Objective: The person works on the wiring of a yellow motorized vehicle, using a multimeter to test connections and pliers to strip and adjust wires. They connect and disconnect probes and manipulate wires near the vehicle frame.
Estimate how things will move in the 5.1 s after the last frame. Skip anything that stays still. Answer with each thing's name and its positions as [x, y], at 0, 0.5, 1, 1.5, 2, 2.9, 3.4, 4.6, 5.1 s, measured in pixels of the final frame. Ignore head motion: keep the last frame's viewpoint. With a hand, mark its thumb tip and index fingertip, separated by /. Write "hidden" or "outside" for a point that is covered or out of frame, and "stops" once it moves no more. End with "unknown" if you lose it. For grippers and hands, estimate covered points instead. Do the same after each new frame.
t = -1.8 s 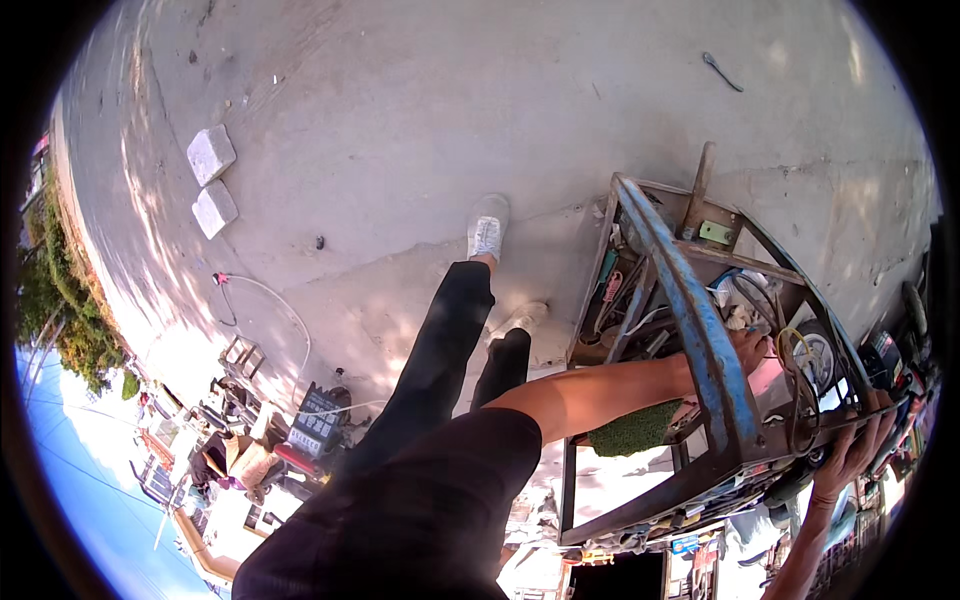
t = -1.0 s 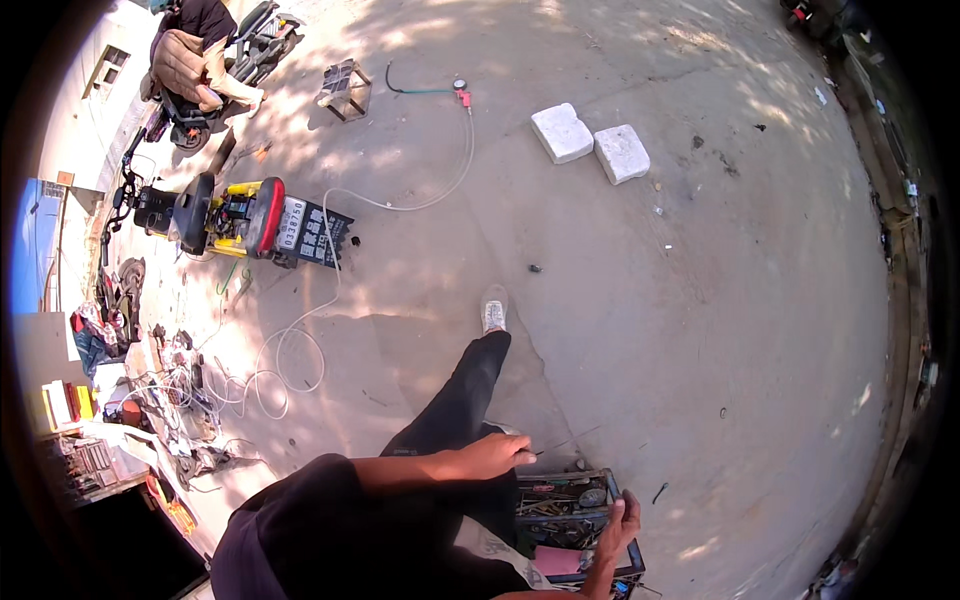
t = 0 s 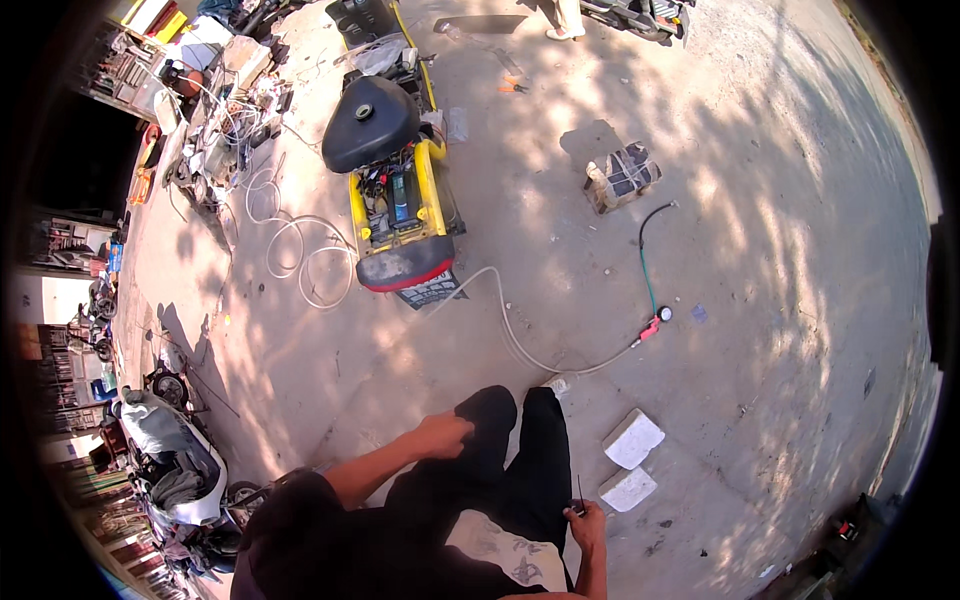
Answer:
black zip tie: [579, 492] [644, 405] [697, 272] [721, 227] [673, 204] [651, 162] hidden [581, 147] [588, 135]
left hand: [453, 441]/[462, 436] [510, 413]/[521, 411] [534, 335]/[541, 340] [621, 311]/[626, 313] [581, 278]/[584, 283] [470, 239]/[463, 237] [452, 255]/[445, 249] [466, 174]/[464, 180] [446, 170]/[444, 172]
right hand: [564, 512]/[570, 505] [646, 434]/[642, 432] [737, 280]/[724, 292] [754, 207]/[753, 226] [694, 198]/[695, 213] [650, 150]/[661, 153] unknown

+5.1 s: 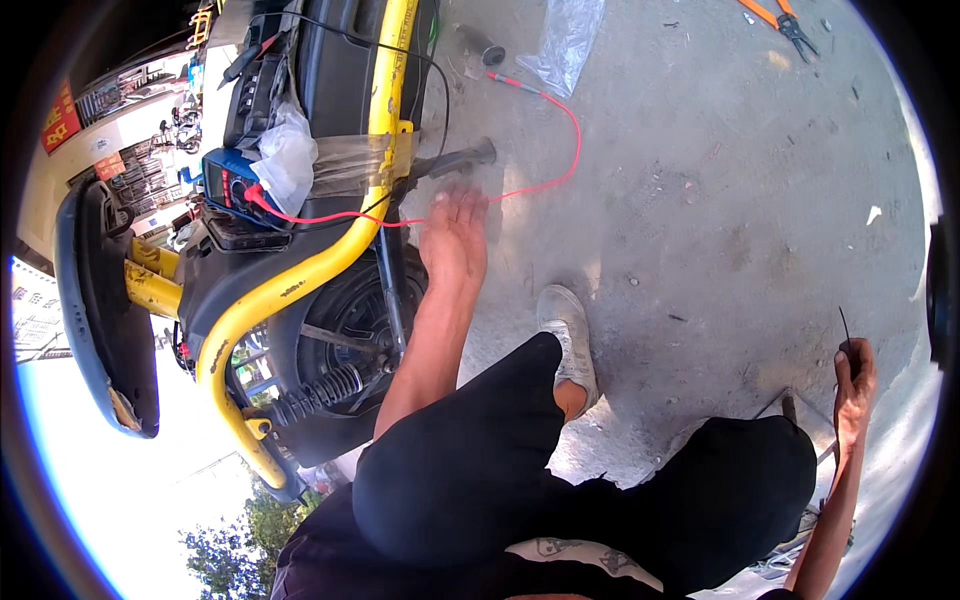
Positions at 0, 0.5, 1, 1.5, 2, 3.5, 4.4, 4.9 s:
black zip tie: [846, 330] [538, 45] [430, 74] [413, 101] [422, 90] [425, 92] [462, 121] [490, 162]
left hand: [439, 195]/[451, 180] [413, 188]/[418, 169] [408, 205]/[415, 188] [403, 217]/[411, 202] [411, 194]/[419, 172] [435, 158]/[439, 146] [450, 195]/[450, 181] [436, 201]/[438, 171]
right hand: [846, 348]/[846, 354] [525, 64]/[532, 57] [403, 88]/[411, 86] [400, 105]/[402, 109] [397, 104]/[393, 110] [402, 105]/[400, 113] [460, 122]/[461, 148] [466, 125]/[455, 154]

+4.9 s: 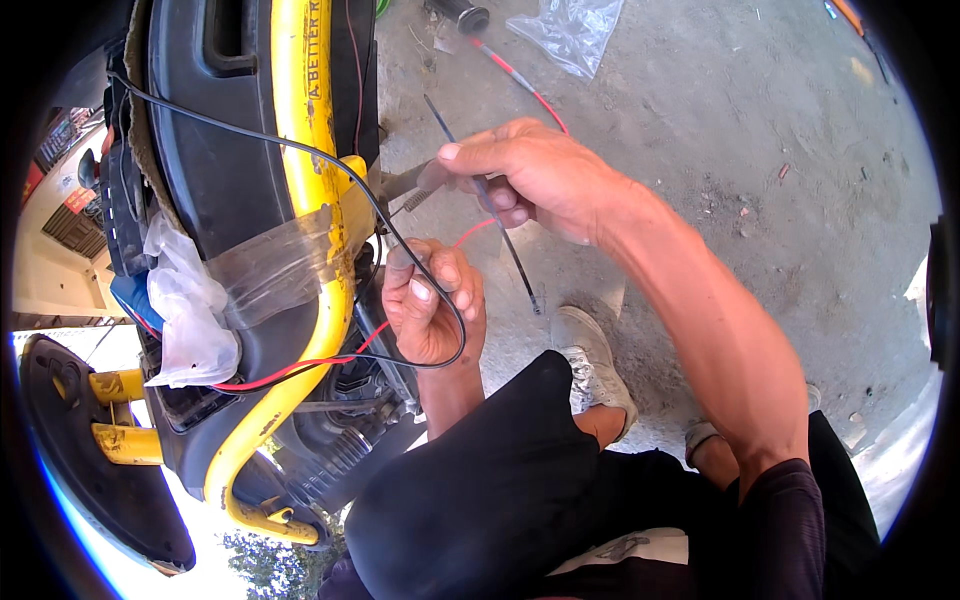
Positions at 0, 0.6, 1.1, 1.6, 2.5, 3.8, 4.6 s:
black zip tie: [487, 202] [493, 205] [398, 294] [357, 331] [424, 291] [432, 277] [360, 257]
left hand: [418, 287]/[413, 241] [526, 287]/[511, 262] [417, 334]/[386, 333] [388, 381]/[365, 408] [495, 329]/[486, 354] [478, 325]/[471, 344] [410, 287]/[398, 290]
right hand: [445, 154]/[435, 190] [459, 142]/[456, 173] [442, 172]/[442, 192] [376, 179]/[380, 177] [369, 214]/[368, 211] [385, 197]/[399, 210] [401, 157]/[401, 169]

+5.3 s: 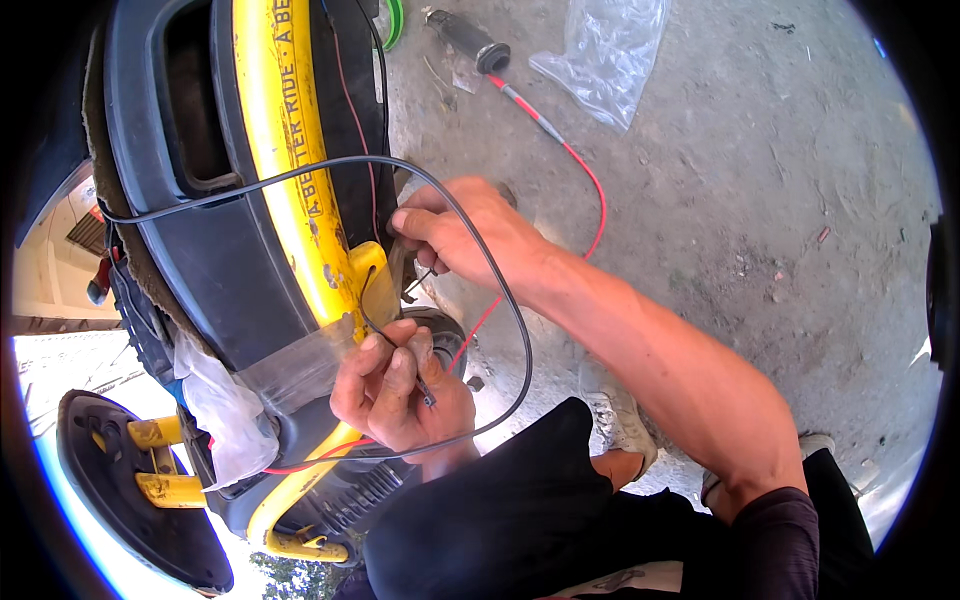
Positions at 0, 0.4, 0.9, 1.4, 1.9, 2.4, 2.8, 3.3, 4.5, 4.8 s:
black zip tie: [381, 333] [403, 297] [406, 291] [396, 298] [398, 295] [390, 287] [409, 276] [385, 261] [383, 215] [396, 224]
black scooter wiring cable: [382, 90] [382, 90] [382, 90] [382, 90] [382, 103] [394, 113] [367, 123] hidden [358, 123] [358, 123]
left hand: [413, 345]/[405, 354] [420, 336]/[407, 344] [423, 327]/[413, 332] [415, 343]/[402, 358] [421, 337]/[402, 351] [419, 318]/[398, 315] [431, 289]/[409, 279] [436, 290]/[414, 288] [415, 277]/[398, 271] [414, 267]/[396, 255]
right hand: [401, 225]/[407, 241] [404, 229]/[407, 224] [407, 224]/[412, 222] [396, 236]/[407, 231] [401, 231]/[406, 210] [402, 204]/[407, 193] [384, 230]/[387, 233] [378, 213]/[369, 204] [421, 212]/[424, 210] [436, 223]/[438, 229]

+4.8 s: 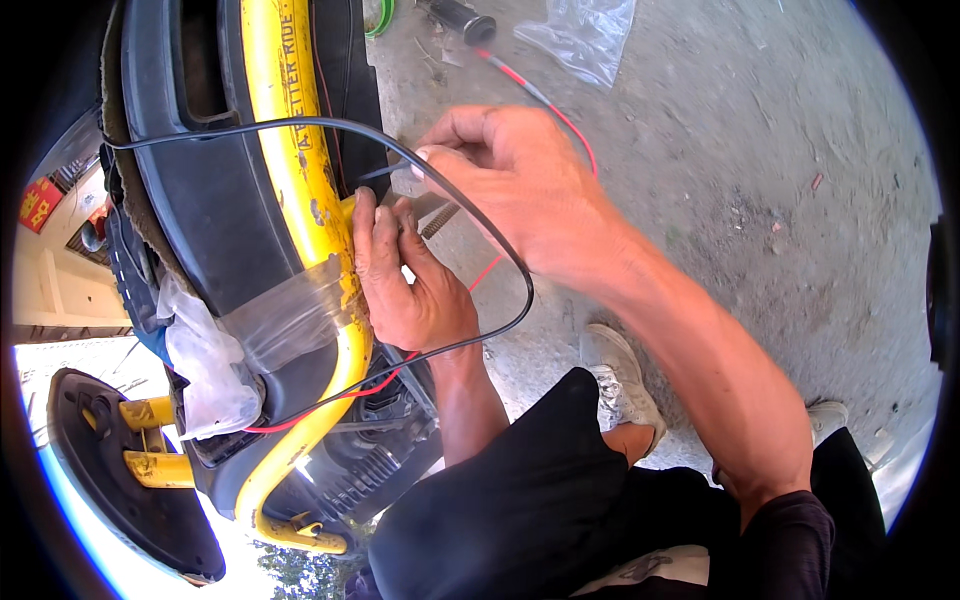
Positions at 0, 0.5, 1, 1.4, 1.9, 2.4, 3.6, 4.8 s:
black zip tie: [382, 171] [361, 162] [405, 89] [376, 209] [370, 220] hidden [364, 168] [364, 152]
left hand: [402, 220]/[384, 205] [404, 207]/[391, 196] [427, 207]/[411, 194] [420, 232]/[414, 211] [417, 253]/[416, 218] [419, 243]/[403, 225] [402, 193]/[373, 172] [411, 204]/[379, 133]
right hand: [419, 158]/[423, 173] [372, 142]/[374, 153] [376, 83]/[373, 89] [329, 114]/[338, 134] [344, 124]/[347, 140] [346, 128]/[349, 131] [363, 120]/[360, 124] [337, 97]/[346, 109]

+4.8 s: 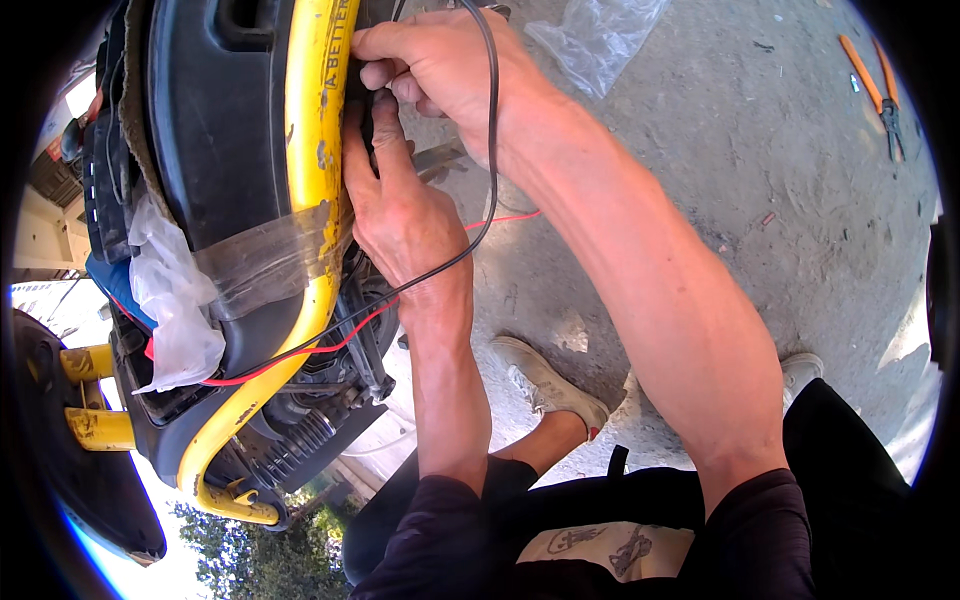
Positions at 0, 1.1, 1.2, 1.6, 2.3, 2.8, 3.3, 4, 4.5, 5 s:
black zip tie: [369, 108] [377, 105] [377, 105] [381, 126] [379, 129] [374, 158] [363, 174] [376, 174] [382, 169] [385, 168]
black scooter wiring cable: [399, 12] [404, 29] [407, 26] [400, 29] [402, 60] [398, 79] [394, 66] hidden hidden hidden
left hand: [398, 168]/[388, 92] [395, 150]/[379, 105] [396, 152]/[377, 106] [393, 139]/[364, 109] [390, 167]/[368, 133] [381, 196]/[374, 174] [377, 204]/[368, 192] [362, 202]/[372, 200] [370, 175]/[382, 175] [361, 168]/[376, 155]
right hand: [362, 47]/[363, 61] [362, 85]/[370, 79] [356, 86]/[364, 79] [360, 83]/[357, 74] [409, 111]/[411, 106] [392, 138]/[406, 141] [391, 126]/[402, 128] [363, 114]/[368, 107] [358, 152]/[366, 153] [380, 148]/[392, 137]

